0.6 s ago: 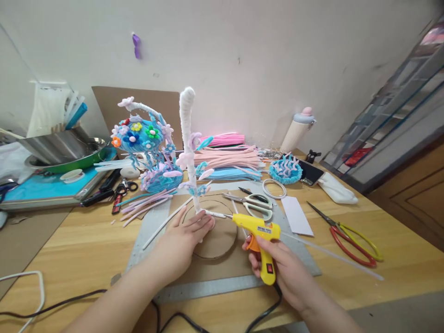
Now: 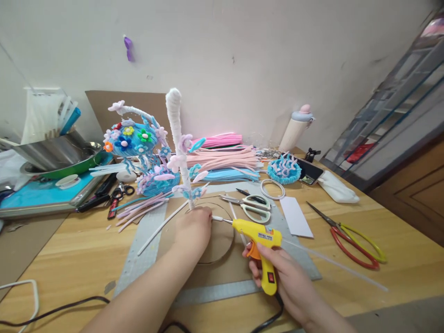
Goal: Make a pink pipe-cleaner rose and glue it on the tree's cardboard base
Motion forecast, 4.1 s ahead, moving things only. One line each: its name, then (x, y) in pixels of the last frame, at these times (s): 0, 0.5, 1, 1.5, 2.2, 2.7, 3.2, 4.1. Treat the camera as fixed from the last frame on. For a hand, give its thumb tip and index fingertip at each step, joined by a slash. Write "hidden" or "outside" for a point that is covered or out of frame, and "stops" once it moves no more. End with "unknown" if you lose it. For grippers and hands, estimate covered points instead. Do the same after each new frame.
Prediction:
yellow hot glue gun: (264, 243) (266, 243) (267, 243) (265, 231) (258, 250) (266, 244) (260, 269) outside
white pipe-cleaner tree on round cardboard base: (189, 194) (189, 195) (190, 196) (190, 197) (205, 197) stops
left hand: (208, 216)/(209, 220) (208, 215)/(206, 218) (183, 216)/(183, 223) (204, 256)/(187, 223) (178, 240)/(189, 207) (208, 251)/(212, 229) (205, 252)/(212, 228) outside/(199, 331)
right hand: (256, 242)/(248, 248) (258, 241)/(249, 247) (259, 241)/(250, 247) (256, 240)/(250, 230) (252, 263)/(244, 247) (275, 264)/(262, 248) unknown

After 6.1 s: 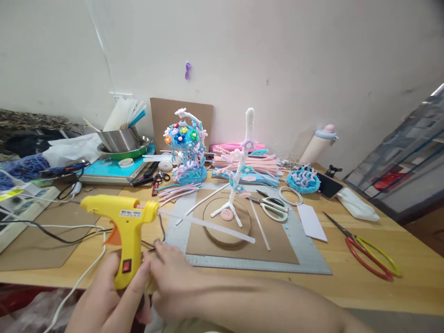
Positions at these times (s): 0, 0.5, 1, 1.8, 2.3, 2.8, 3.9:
yellow hot glue gun: hidden (143, 220) (146, 216) (151, 210) stops
right hand: (152, 292)/(150, 247) outside (246, 228)/(235, 219) (248, 236)/(244, 206) (238, 236)/(227, 216) (241, 237)/(226, 219) (239, 236)/(226, 220)

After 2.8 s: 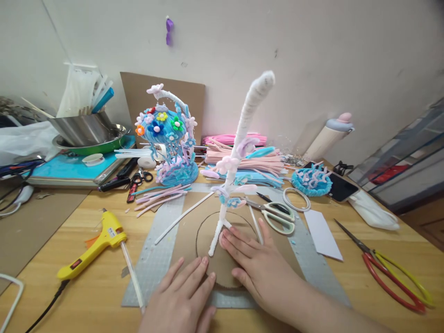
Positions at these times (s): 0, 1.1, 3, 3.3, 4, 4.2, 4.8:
yellow hot glue gun: (104, 240) (104, 240) (104, 240) (107, 238) (104, 224) stops
left hand: (207, 302)/(217, 278) (202, 304)/(219, 277) (125, 262)/(125, 249) (94, 255)/(77, 260) unknown

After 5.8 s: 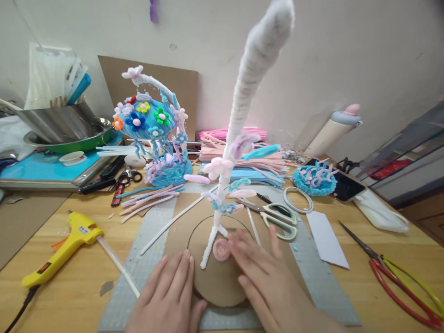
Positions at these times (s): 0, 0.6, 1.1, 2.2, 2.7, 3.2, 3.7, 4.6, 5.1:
pink pipe cleaner: hidden hidden hidden hidden (346, 50) (315, 249) (297, 244) (318, 262) (311, 269)
left hand: (203, 294)/(196, 260) (207, 295)/(197, 260) (230, 291)/(235, 249) (234, 286)/(236, 248) (220, 278)/(227, 243) (222, 276)/(234, 247) (219, 278)/(231, 249) (221, 271)/(233, 245) (226, 271)/(234, 249)
right hand: (246, 274)/(226, 245) (259, 236)/(253, 225) (265, 226)/(269, 224) (244, 158)/(245, 154) (321, 101)/(308, 101) (328, 269)/(299, 246) (260, 237)/(249, 231) (255, 248)/(240, 243) (248, 254)/(230, 247)

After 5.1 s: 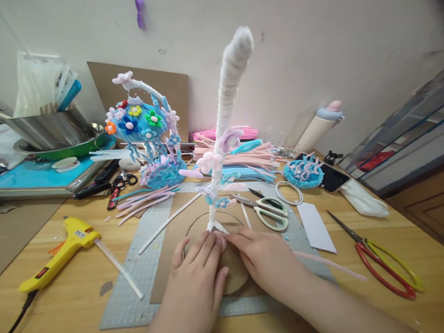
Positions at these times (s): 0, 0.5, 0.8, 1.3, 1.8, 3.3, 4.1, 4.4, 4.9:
pink pipe cleaner: (298, 254) (261, 298) outside outside outside (150, 269) (146, 273) (143, 283) (146, 278)
left hand: (221, 263)/(228, 242) (216, 260)/(230, 244) (219, 261)/(229, 251) (229, 278)/(228, 271) (225, 289)/(223, 278) (202, 265)/(224, 255) (212, 275)/(222, 271) (200, 282)/(208, 283) (201, 276)/(207, 284)
right hand: (242, 246)/(224, 241) (238, 263)/(218, 251) (234, 272)/(220, 261) (232, 290)/(223, 284) outside/(244, 306) (239, 261)/(221, 255) (223, 260)/(215, 258) (221, 262)/(214, 261) (222, 262)/(214, 261)

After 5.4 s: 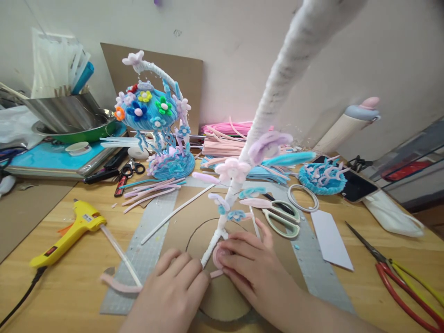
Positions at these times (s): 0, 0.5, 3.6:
yellow hot glue gun: (80, 226) (80, 226) (175, 281)
pink pipe cleaner: (135, 290) (149, 267) (217, 278)
left hand: (202, 278)/(205, 289) (209, 275)/(215, 272) (179, 291)/(180, 289)
right hand: (226, 264)/(216, 264) (225, 263)/(216, 265) (229, 268)/(226, 274)

